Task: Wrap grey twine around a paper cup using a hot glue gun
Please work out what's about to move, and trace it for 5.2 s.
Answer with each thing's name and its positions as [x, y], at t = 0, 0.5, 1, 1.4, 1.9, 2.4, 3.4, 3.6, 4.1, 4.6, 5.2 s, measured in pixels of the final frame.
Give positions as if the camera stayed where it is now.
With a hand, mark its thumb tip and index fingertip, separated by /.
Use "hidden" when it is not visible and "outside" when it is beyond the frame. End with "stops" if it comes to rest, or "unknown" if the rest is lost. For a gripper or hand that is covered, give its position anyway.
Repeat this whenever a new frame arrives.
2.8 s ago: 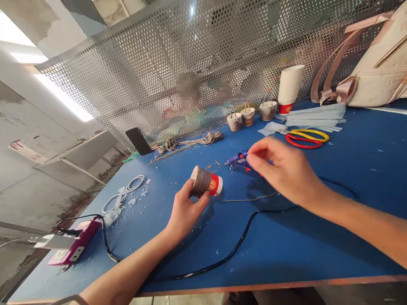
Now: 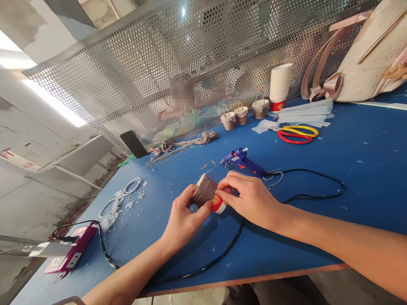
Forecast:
red and white paper cup wrapped in twine: [209, 192] [209, 193] [209, 192] [210, 193] [211, 193] [208, 195] [212, 197] [212, 197] [210, 198] [212, 191] [202, 177]
strand of grey twine: [217, 191] [218, 189] [218, 188] [219, 188] [222, 184] [220, 191] [221, 196] [221, 196] [274, 182] [274, 182] [222, 220]
left hand: [210, 201]/[208, 201] [209, 201]/[207, 201] [209, 202]/[207, 202] [208, 203]/[206, 200] [204, 203]/[204, 202] [196, 191]/[199, 200] [205, 203]/[204, 209] [202, 203]/[203, 208] [194, 197]/[202, 200] [214, 201]/[210, 185] [202, 188]/[197, 179]
right hand: [220, 191]/[221, 195] [220, 189]/[221, 194] [220, 188]/[222, 192] [221, 187]/[222, 191] [222, 181]/[223, 191] [222, 192]/[221, 193] [222, 197]/[225, 198] [221, 196]/[224, 195] [217, 198]/[210, 194] [217, 191]/[215, 185] [242, 272]/[229, 241]

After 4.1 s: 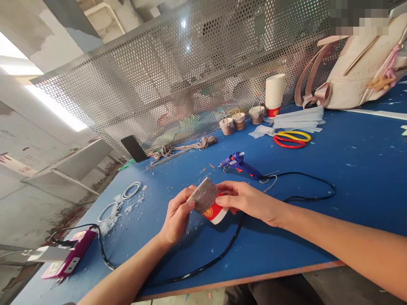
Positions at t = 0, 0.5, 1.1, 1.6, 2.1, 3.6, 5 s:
red and white paper cup wrapped in twine: [209, 200] [211, 193] [201, 180] [202, 180] [200, 182] stops
blue hot glue gun: [240, 165] [240, 165] [240, 165] [238, 162] [238, 185] [236, 195] [238, 184]
strand of grey twine: [270, 184] [270, 184] [220, 220] [235, 232] [232, 232] stops
left hand: [193, 199]/[201, 202] [212, 203]/[209, 188] [202, 191]/[196, 182] stops
right hand: [216, 200]/[209, 196] [216, 193]/[214, 188] [238, 267]/[226, 240] [237, 172]/[238, 170] [232, 193]/[242, 196] [230, 200]/[240, 203] [231, 191]/[240, 198]

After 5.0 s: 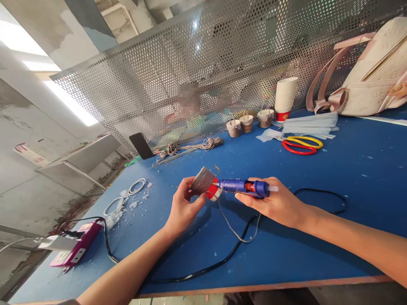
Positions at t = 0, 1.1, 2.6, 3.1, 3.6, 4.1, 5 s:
red and white paper cup wrapped in twine: [206, 184] [206, 184] [206, 181] [202, 181] [207, 185] [214, 197] [214, 198]
blue hot glue gun: [245, 188] [245, 190] [247, 169] stops
strand of grey twine: [237, 236] [237, 235] [235, 235] [226, 235] [221, 198] stops
left hand: [206, 193]/[202, 183] [207, 193]/[202, 183] [204, 195]/[199, 184] [202, 195]/[200, 187] [207, 198]/[206, 187] [216, 203]/[216, 190] [214, 202]/[212, 194]
right hand: [238, 195]/[247, 202] [237, 198]/[248, 205] [223, 196]/[226, 186] [214, 201]/[220, 198] [217, 198]/[219, 203] [223, 194]/[223, 199] [223, 198]/[227, 202]

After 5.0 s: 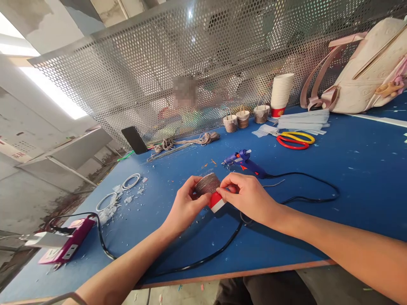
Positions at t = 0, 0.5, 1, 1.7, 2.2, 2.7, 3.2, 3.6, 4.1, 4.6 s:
red and white paper cup wrapped in twine: [211, 191] [210, 191] [209, 191] [210, 191] [209, 189] [209, 187] [212, 180] [209, 181] [199, 173] [197, 172]
strand of grey twine: [218, 190] [217, 190] [217, 189] [218, 188] [219, 187] [220, 185] [227, 191] [227, 189] [212, 202] [234, 212]
left hand: [211, 194]/[209, 187] [211, 193]/[206, 190] [211, 193]/[202, 194] [210, 192]/[201, 193] [209, 192]/[200, 195] [211, 194]/[202, 196] [207, 194]/[206, 182] [207, 192]/[205, 186] [198, 183]/[194, 180] [197, 180]/[195, 176]
right hand: [220, 190]/[224, 194] [219, 191]/[223, 195] [220, 190]/[223, 194] [221, 189]/[223, 193] [220, 187]/[222, 192] [220, 186]/[220, 183] [220, 197]/[220, 178] [220, 193]/[220, 181] [222, 226]/[228, 218] [239, 170]/[242, 168]

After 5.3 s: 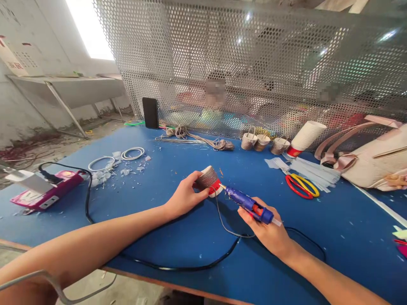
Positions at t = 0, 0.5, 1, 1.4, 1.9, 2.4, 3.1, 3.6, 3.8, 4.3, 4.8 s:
blue hot glue gun: [249, 205] [243, 208] [245, 208] [245, 207] [248, 205] [248, 207] [252, 204] [247, 210] [243, 213] [253, 201] [260, 186]
right hand: [240, 210]/[243, 212] [236, 211]/[239, 214] [237, 212]/[239, 214] [237, 212]/[241, 214] [239, 209]/[244, 214] [240, 211]/[246, 217] [242, 208]/[248, 217] [238, 213]/[245, 222] [235, 216]/[242, 224] [243, 207]/[251, 217] [251, 188]/[253, 202]

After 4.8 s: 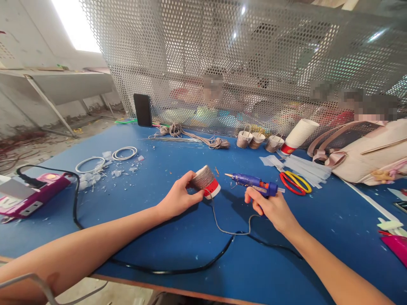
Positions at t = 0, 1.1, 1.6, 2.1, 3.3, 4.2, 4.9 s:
red and white paper cup wrapped in twine: [206, 182] [203, 180] [208, 198] [209, 198] stops
strand of grey twine: [228, 232] [225, 229] [215, 195] [217, 199] [219, 199] [222, 196] [224, 194]
left hand: [203, 192]/[201, 187] [202, 190]/[198, 188] [208, 199]/[203, 200] [209, 202]/[203, 202] [208, 204]/[204, 203] [207, 203]/[205, 201] [209, 202]/[202, 199]
right hand: [246, 188]/[249, 201] [208, 201]/[209, 201] [217, 194]/[216, 198] [220, 198]/[219, 202] [223, 199]/[222, 203] [224, 197]/[223, 202] [222, 195]/[225, 199]

